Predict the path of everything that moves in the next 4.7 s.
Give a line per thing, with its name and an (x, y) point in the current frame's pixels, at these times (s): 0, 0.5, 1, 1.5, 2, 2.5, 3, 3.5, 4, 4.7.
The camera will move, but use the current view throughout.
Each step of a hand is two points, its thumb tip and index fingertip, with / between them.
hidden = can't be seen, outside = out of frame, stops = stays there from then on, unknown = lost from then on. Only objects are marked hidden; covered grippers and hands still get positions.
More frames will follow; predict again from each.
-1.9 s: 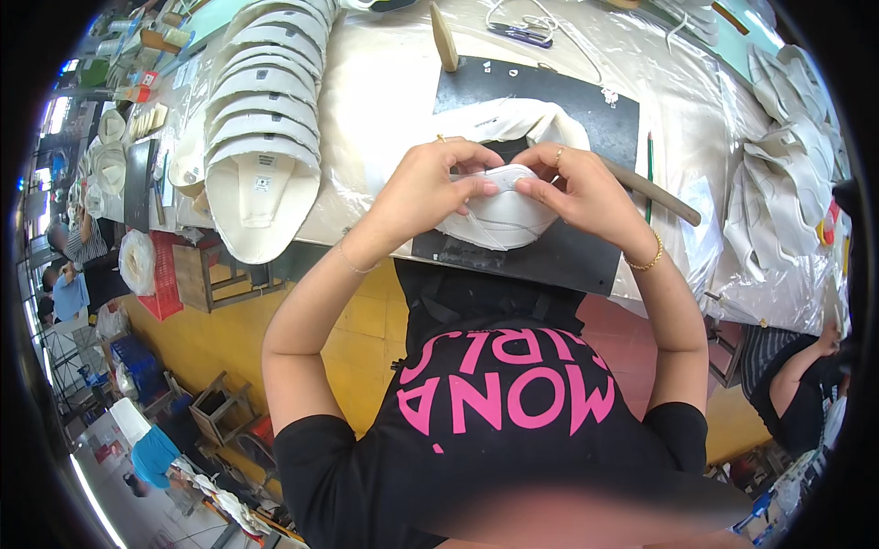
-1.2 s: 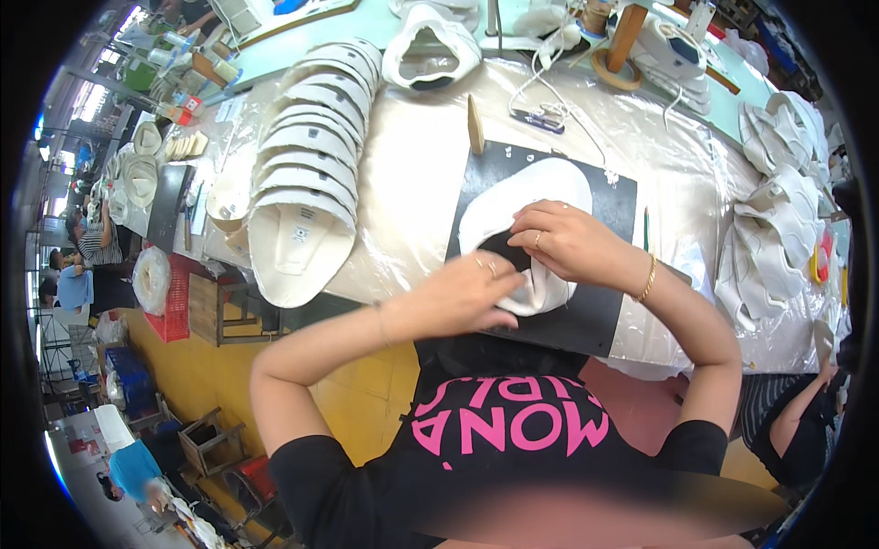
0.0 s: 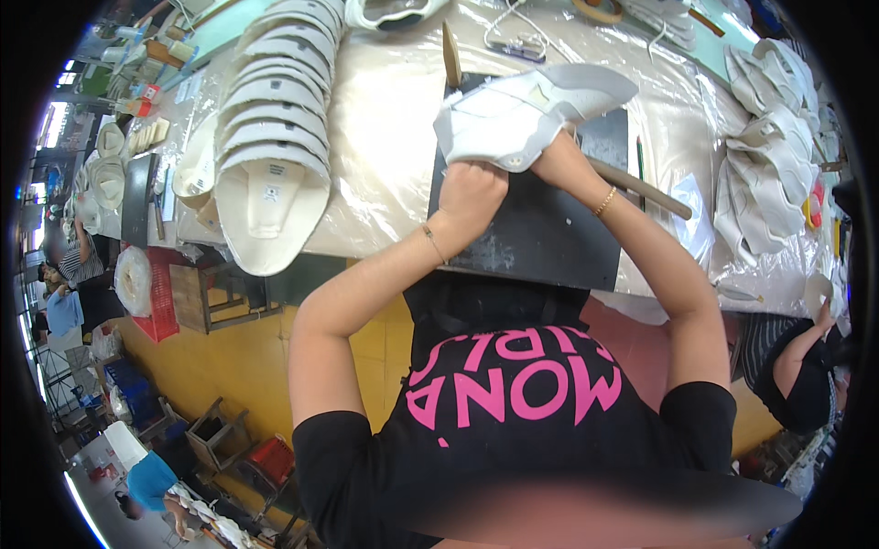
white shoe upper with navy heel patch: (522, 117) (543, 193) (544, 206) (538, 206) (545, 201) (549, 215) (545, 213) (539, 195) (540, 194) (535, 189)
left hand: (491, 180)/(492, 165) (497, 213)/(486, 173) (507, 238)/(493, 197) (506, 252)/(491, 206) (515, 256)/(499, 210) (516, 258)/(499, 216) (511, 260)/(498, 215) (508, 249)/(500, 205) (514, 253)/(508, 213) (512, 259)/(509, 213)
right hand: (521, 146)/(512, 123) (537, 180)/(534, 174) (528, 199)/(533, 193) (516, 199)/(523, 192) (510, 192)/(524, 188) (505, 206)/(504, 189) (496, 179)/(505, 176) (496, 176)/(504, 170) (489, 190)/(478, 166) (483, 173)/(493, 153)

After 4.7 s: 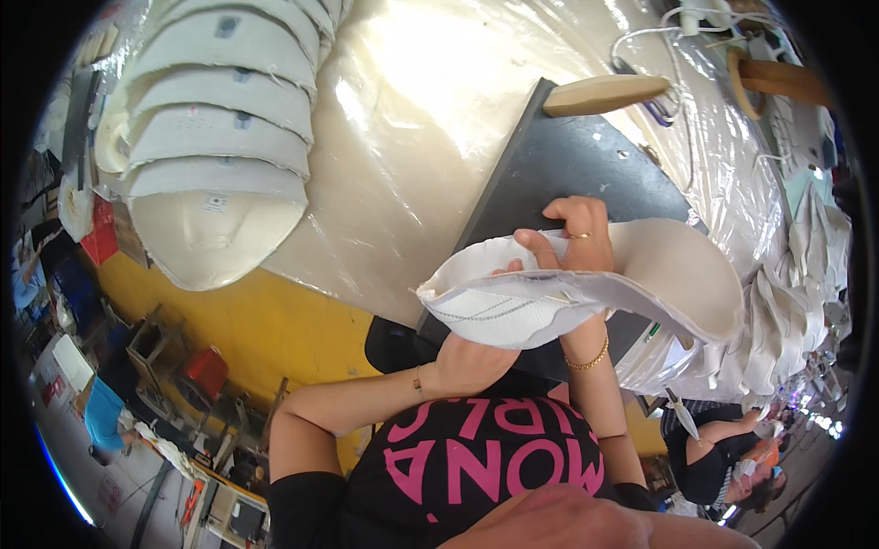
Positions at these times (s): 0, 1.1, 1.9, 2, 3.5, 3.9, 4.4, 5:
white shoe upper with navy heel patch: (577, 285) (569, 192) (574, 304) (575, 302) (566, 256) (572, 202) (585, 271) (566, 254)
left hand: (515, 336)/(533, 290) (517, 281)/(527, 251) (506, 320)/(515, 282) (506, 321)/(515, 283) (527, 294)/(535, 265) (544, 286)/(537, 245) (544, 283)/(556, 244) (515, 271)/(528, 229)
right hand: (525, 233)/(550, 218) (558, 270)/(558, 249) (547, 291)/(564, 290) (547, 292)/(559, 291) (550, 275)/(554, 243) (563, 267)/(558, 234) (561, 285)/(569, 258) (543, 261)/(554, 253)

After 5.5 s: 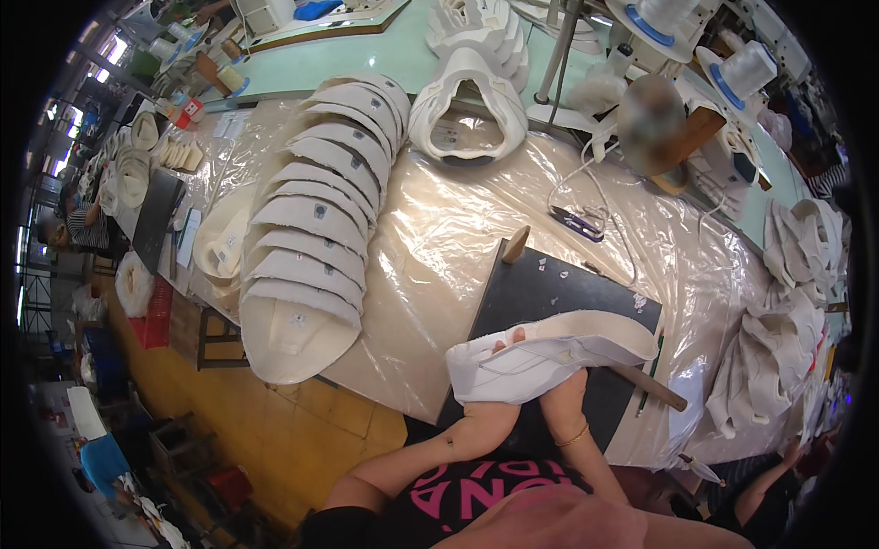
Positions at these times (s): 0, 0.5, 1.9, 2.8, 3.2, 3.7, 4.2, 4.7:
white shoe upper with navy heel patch: (544, 354) (545, 351) (557, 367) (528, 290) (512, 360) (509, 366) (507, 349) (516, 345)
left hand: (515, 379)/(528, 343) (523, 378)/(533, 339) (526, 375)/(531, 329) (541, 365)/(542, 353) (495, 393)/(489, 378) (486, 399)/(476, 377) (484, 409)/(466, 395) (521, 417)/(525, 358)
right hand: (534, 362)/(538, 348) (541, 353)/(541, 340) (545, 367)/(547, 358) (539, 318)/(534, 305) (526, 394)/(515, 362) (505, 387)/(496, 360) (486, 399)/(488, 385) (561, 402)/(600, 326)

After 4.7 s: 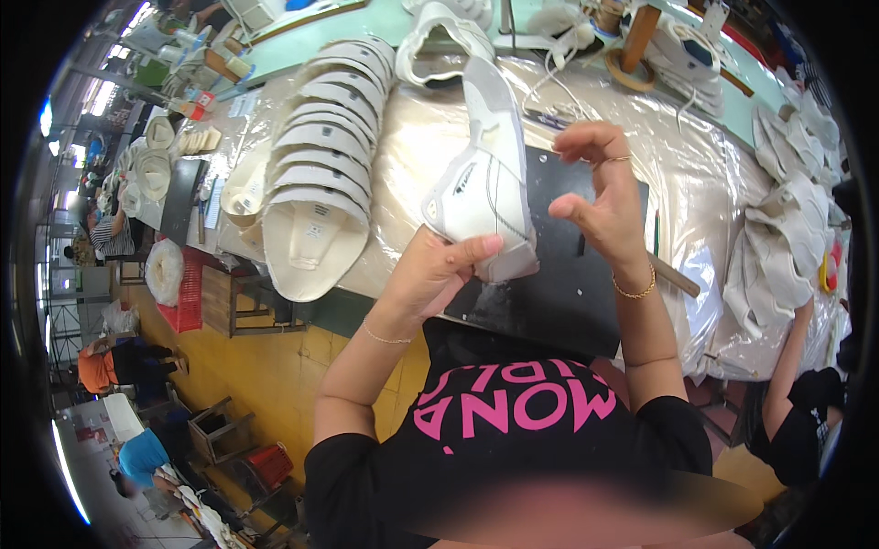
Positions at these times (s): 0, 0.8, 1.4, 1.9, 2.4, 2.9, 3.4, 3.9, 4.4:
white shoe upper with navy heel patch: (483, 178) (549, 195) (554, 212) (550, 209) (548, 197) (548, 201) (553, 203) (548, 199) (547, 226)
left hand: (500, 243)/(500, 200) (532, 216)/(539, 202) (548, 265)/(542, 182) (552, 257)/(551, 231) (515, 268)/(527, 233) (529, 205)/(547, 198) (513, 205)/(543, 203) (509, 205)/(542, 198) (518, 241)/(531, 225)
right hand: (528, 211)/(549, 144) (595, 210)/(571, 217) (557, 263)/(567, 215) (560, 261)/(573, 242) (613, 218)/(610, 210) (566, 257)/(586, 235) (564, 249)/(584, 233) (561, 254)/(571, 235) (574, 317)/(577, 298)

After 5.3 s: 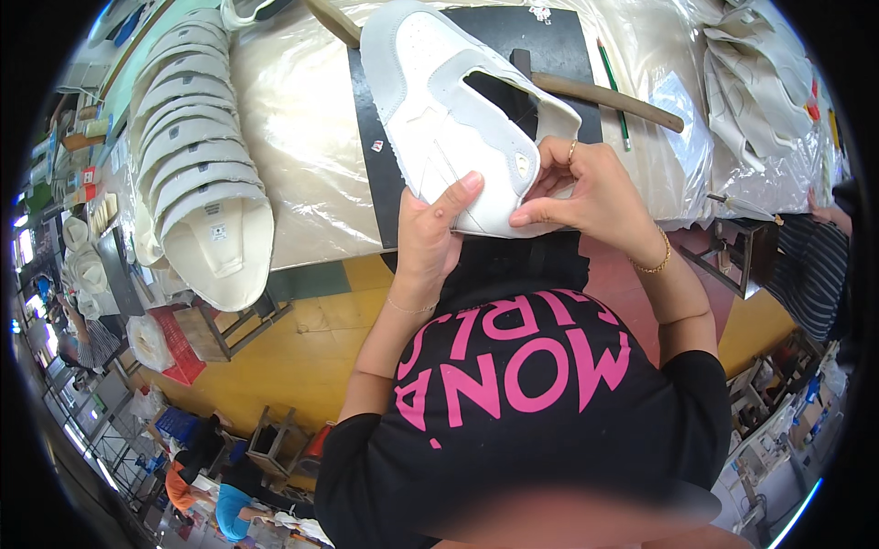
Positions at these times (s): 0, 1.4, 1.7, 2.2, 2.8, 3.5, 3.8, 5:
white shoe upper with navy heel patch: (460, 124) (476, 19) (491, 27) (426, 26) (393, 73) (399, 107) (466, 81) (463, 39)
hammer with wooden handle: (593, 93) (591, 99) (577, 101) (543, 91) (525, 116) (528, 130) (579, 108) (585, 95)
left hand: (476, 178)/(461, 138) (463, 88)/outside (449, 72)/(443, 3) (390, 80)/(374, 26) (421, 154)/(382, 101) (441, 175)/(414, 113) (476, 171)/(426, 82) (465, 111)/(436, 34)
right hand: (511, 219)/(538, 191) (559, 98)/(563, 76) (547, 89)/(542, 59) (511, 70)/(466, 34) (502, 95)/(453, 68) (494, 121)/(452, 97) (564, 127)/(543, 89) (569, 87)/(539, 45)

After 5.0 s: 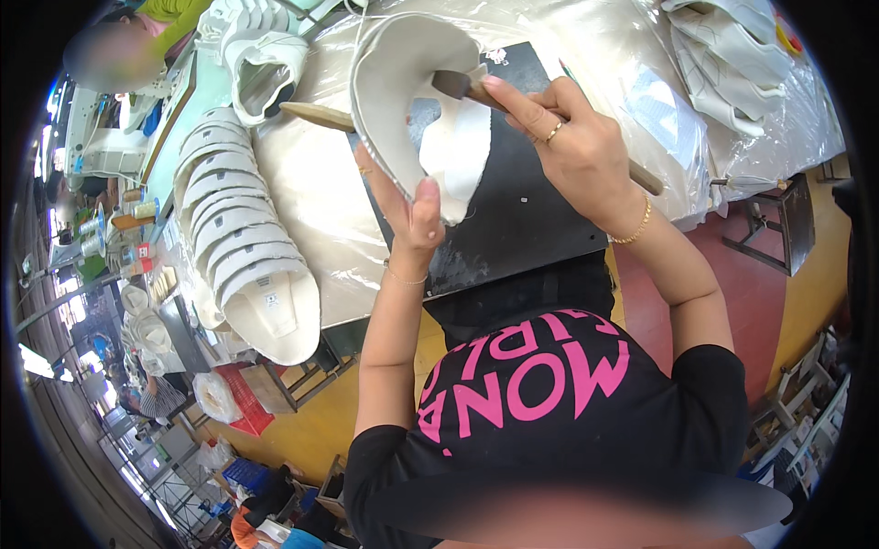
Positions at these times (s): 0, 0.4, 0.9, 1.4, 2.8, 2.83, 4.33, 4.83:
white shoe upper with navy heel patch: (419, 117) (447, 87) (413, 147) (419, 167) (418, 169) (419, 168) (404, 268) (410, 262)
hammer with wooden handle: (549, 126) (549, 141) (529, 147) (527, 157) (538, 172) (542, 169) (475, 237) (464, 236)
left hand: (434, 180)/(399, 116) (441, 145)/(413, 91) (428, 217)/(396, 151) (443, 232)/(397, 168) (457, 237)/(404, 185) (455, 235)/(403, 182) (475, 297)/(412, 276) (479, 295)/(416, 274)
right hand: (528, 126)/(484, 99) (524, 125)/(484, 100) (506, 149)/(462, 127) (495, 157)/(455, 135) (505, 175)/(471, 154) (507, 168)/(477, 146) (456, 243)/(410, 239) (445, 242)/(394, 245)

